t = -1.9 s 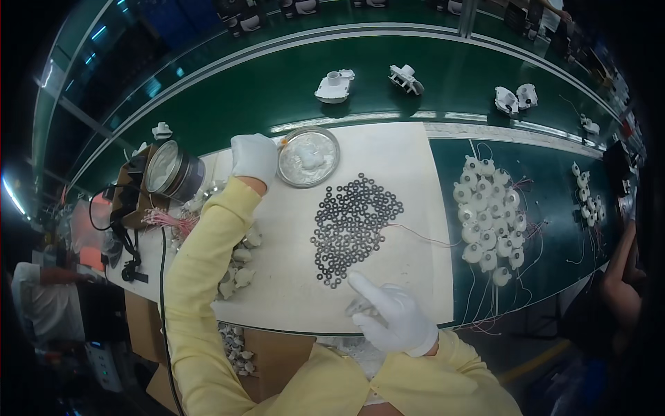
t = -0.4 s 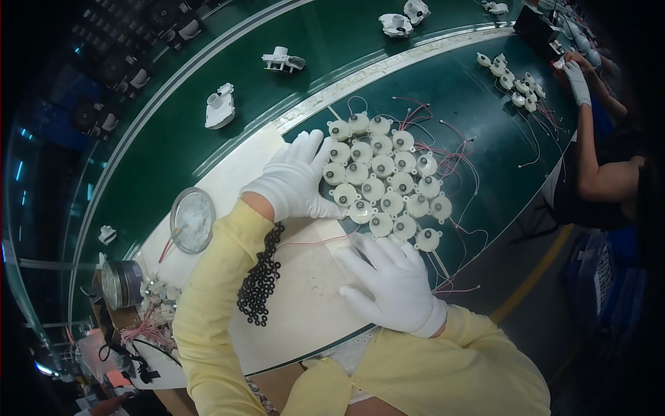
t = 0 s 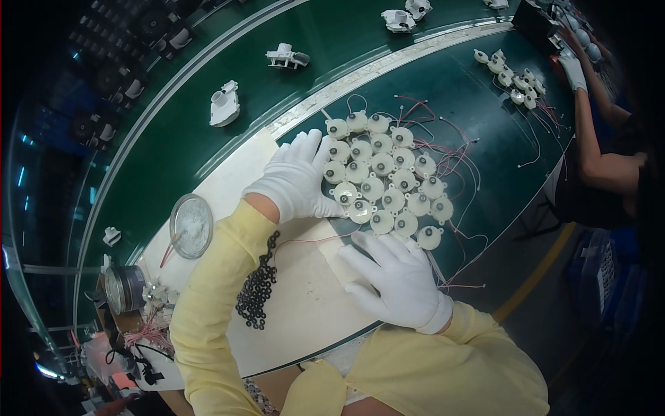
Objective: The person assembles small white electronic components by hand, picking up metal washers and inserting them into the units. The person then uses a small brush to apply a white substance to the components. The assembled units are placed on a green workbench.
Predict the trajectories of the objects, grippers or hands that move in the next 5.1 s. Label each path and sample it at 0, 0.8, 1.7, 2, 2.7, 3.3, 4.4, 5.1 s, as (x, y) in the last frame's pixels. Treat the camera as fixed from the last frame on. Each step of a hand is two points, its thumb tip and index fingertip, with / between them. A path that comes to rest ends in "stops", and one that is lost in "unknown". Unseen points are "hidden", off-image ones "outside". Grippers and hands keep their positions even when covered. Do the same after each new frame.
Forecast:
batch of white motors with black washers: (387, 177) (501, 99) (479, 86) (453, 130) stops
white motor with pink wire: (361, 210) (390, 195) hidden hidden hidden hidden hidden hidden
bundle of white motors with pink wires: (158, 315) (158, 315) (158, 315) (188, 313) (167, 347) (180, 330) (181, 323) (180, 317)
left hand: (336, 214)/(323, 136) (405, 112)/(383, 83) (197, 391)/(176, 368) (171, 347)/(166, 346) (159, 372)/(162, 365) (155, 327)/(138, 321) (177, 318)/(159, 330) (175, 313)/(162, 325)
right hand: (355, 286)/(348, 251) (454, 233)/(443, 213) (460, 114)/(438, 96) (224, 294)/(192, 279) (163, 356)/(145, 344) (128, 301)/(149, 308) (160, 322)/(161, 313) (146, 298)/(147, 288)

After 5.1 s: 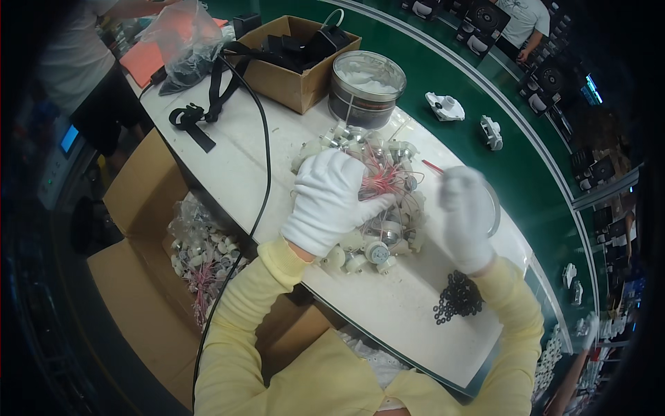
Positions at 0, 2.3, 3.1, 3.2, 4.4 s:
white motor with pink wire: hidden hidden (378, 258) (378, 258) (402, 262)
left hand: (385, 196)/(359, 174) (409, 188)/(386, 163) (299, 210)/(268, 175) (315, 218)/(283, 178) (336, 252)/(328, 215)
right hand: (441, 181)/(442, 175) (382, 224)/(384, 208) (391, 285)/(408, 248) (391, 285)/(408, 253) (415, 291)/(420, 268)

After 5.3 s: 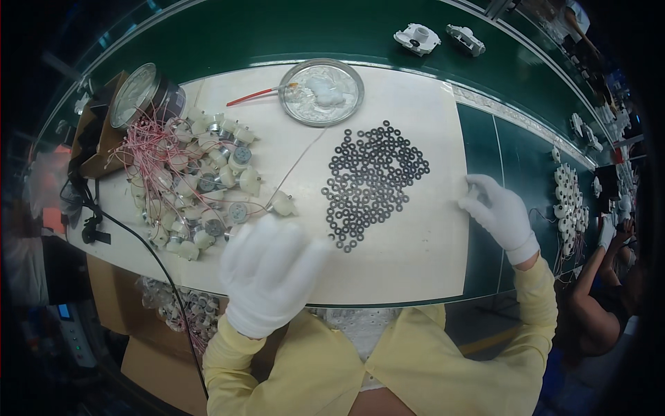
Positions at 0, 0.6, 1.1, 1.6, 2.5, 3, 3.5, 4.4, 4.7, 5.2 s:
white motor with pink wire: (470, 194) (459, 182) (444, 192) (441, 186) (423, 194) (439, 202) (468, 210) (488, 168) stops
white motor with pink wire: (283, 204) (263, 204) (266, 208) (265, 205) (294, 268) (289, 272) (287, 275) (383, 289) (477, 268) (438, 210)
white motor with pink wire: hidden hidden hidden hidden hidden hidden hidden (240, 238) (240, 249) (257, 263)
left hand: (294, 242)/(306, 222) (275, 216)/(278, 192) (276, 216)/(282, 196) (281, 210)/(284, 187) (300, 265)/(291, 242) (300, 270)/(291, 246) (298, 273)/(289, 251) (392, 297)/(391, 292) (264, 250)/(257, 226) (270, 263)/(252, 230)
right hand: (463, 202)/(469, 181) (454, 182)/(449, 170) (443, 191)/(437, 176) (440, 185)/(434, 172) (433, 205)/(425, 195) (451, 213)/(439, 209) (477, 203)/(476, 190) (389, 247)/(352, 286) (464, 220)/(447, 294) (427, 233)/(440, 197)

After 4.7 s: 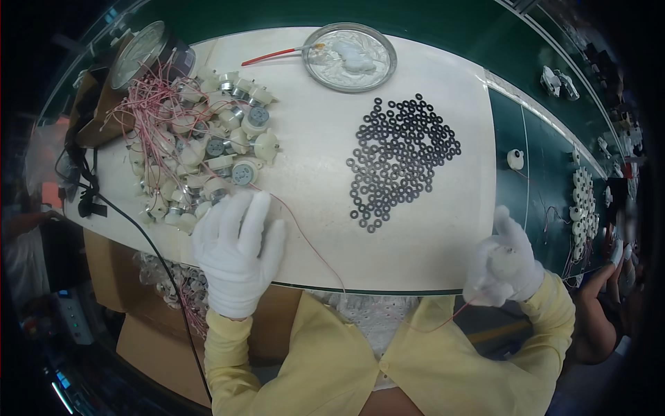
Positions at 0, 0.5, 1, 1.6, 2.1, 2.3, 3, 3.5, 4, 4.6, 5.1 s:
white motor with pink wire: (504, 261) (465, 196) (464, 190) (449, 189) (447, 183) (457, 196) (471, 211) (480, 205) (526, 179) stops
white motor with pink wire: (249, 224) (266, 240) (265, 235) (267, 236) (266, 236) (264, 237) (264, 236) (260, 235) (259, 252) (257, 233) (380, 221)
left hand: (275, 226)/(270, 198) (281, 240)/(263, 203) (282, 229)/(264, 199) (284, 231)/(266, 198) (283, 231)/(265, 199) (281, 232)/(263, 200) (280, 231)/(262, 199) (273, 230)/(260, 200) (267, 249)/(255, 220) (166, 259)/(177, 186) (342, 258)/(367, 227)
right hand: (490, 208)/(469, 286) (449, 219)/(466, 182) (455, 199)/(455, 172) (452, 197)/(445, 172) (459, 200)/(442, 190) (472, 211)/(456, 204) (477, 207)/(473, 190) (474, 216)/(484, 193) (502, 219)/(508, 186) (264, 264)/(222, 179) (371, 258)/(334, 180)

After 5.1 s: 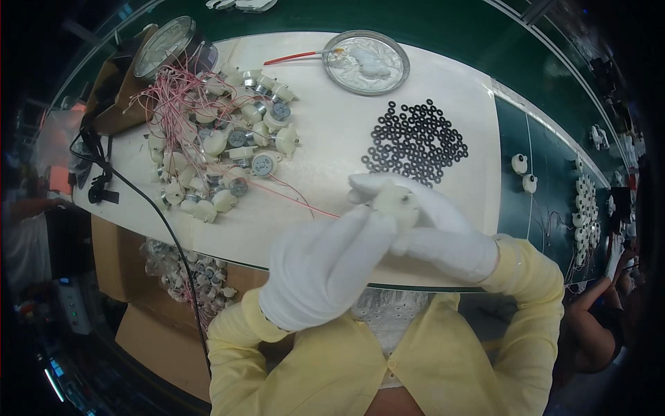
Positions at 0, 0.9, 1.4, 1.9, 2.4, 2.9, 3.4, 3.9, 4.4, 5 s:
white motor with pink wire: (395, 209) (473, 188) (458, 181) (444, 175) (459, 186) (473, 203) (481, 219) (521, 181) stops
white motor with pink wire: (264, 163) (276, 198) (280, 211) (282, 209) (281, 210) (281, 209) (275, 207) (310, 227) (459, 264) (489, 188)
white motor with pink wire: (286, 140) (286, 140) (286, 140) (286, 140) (286, 140) (286, 140) (286, 140) (286, 140) (286, 140) (312, 187)
left hand: (355, 249)/(382, 216) (283, 193)/(282, 176) (284, 207)/(273, 186) (287, 205)/(275, 183) (279, 203)/(273, 184) (283, 204)/(272, 182) (281, 205)/(271, 182) (316, 236)/(320, 217) (366, 187)/(374, 154) (313, 195)/(312, 162)
right hand: (385, 245)/(351, 173) (468, 202)/(480, 182) (462, 190)/(455, 171) (460, 187)/(448, 173) (480, 197)/(466, 187) (488, 223)/(470, 208) (478, 232)/(483, 209) (499, 222)/(504, 201) (464, 213)/(424, 258) (467, 192)/(492, 182)

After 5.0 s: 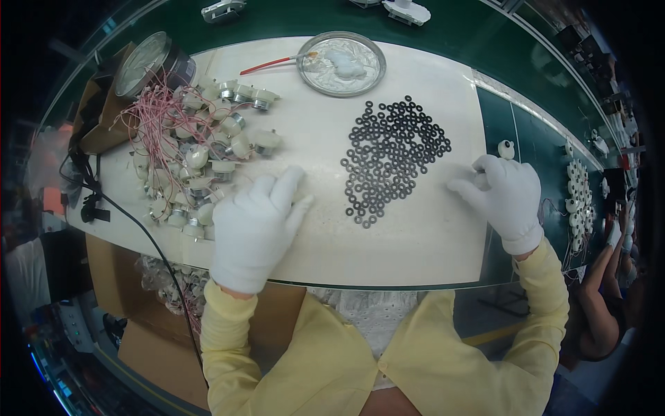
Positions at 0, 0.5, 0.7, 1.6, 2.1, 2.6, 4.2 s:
white motor with pink wire: (475, 181) (452, 206) (438, 218) (434, 201) (420, 186) (440, 211) (514, 187)
white motor with pink wire: (294, 194) (293, 228) (292, 230) (298, 234) (297, 234) (295, 233) (283, 237)
left hand: (296, 202)/(291, 170) (304, 230)/(286, 190) (304, 231)/(285, 190) (303, 233)/(290, 195) (307, 233)/(292, 194) (307, 234)/(291, 195) (300, 246)/(276, 204)
right hand: (453, 187)/(478, 175) (441, 228)/(441, 201) (452, 250)/(459, 204) (439, 210)/(431, 186) (438, 197)/(422, 183) (458, 222)/(456, 216) (517, 225)/(526, 204)

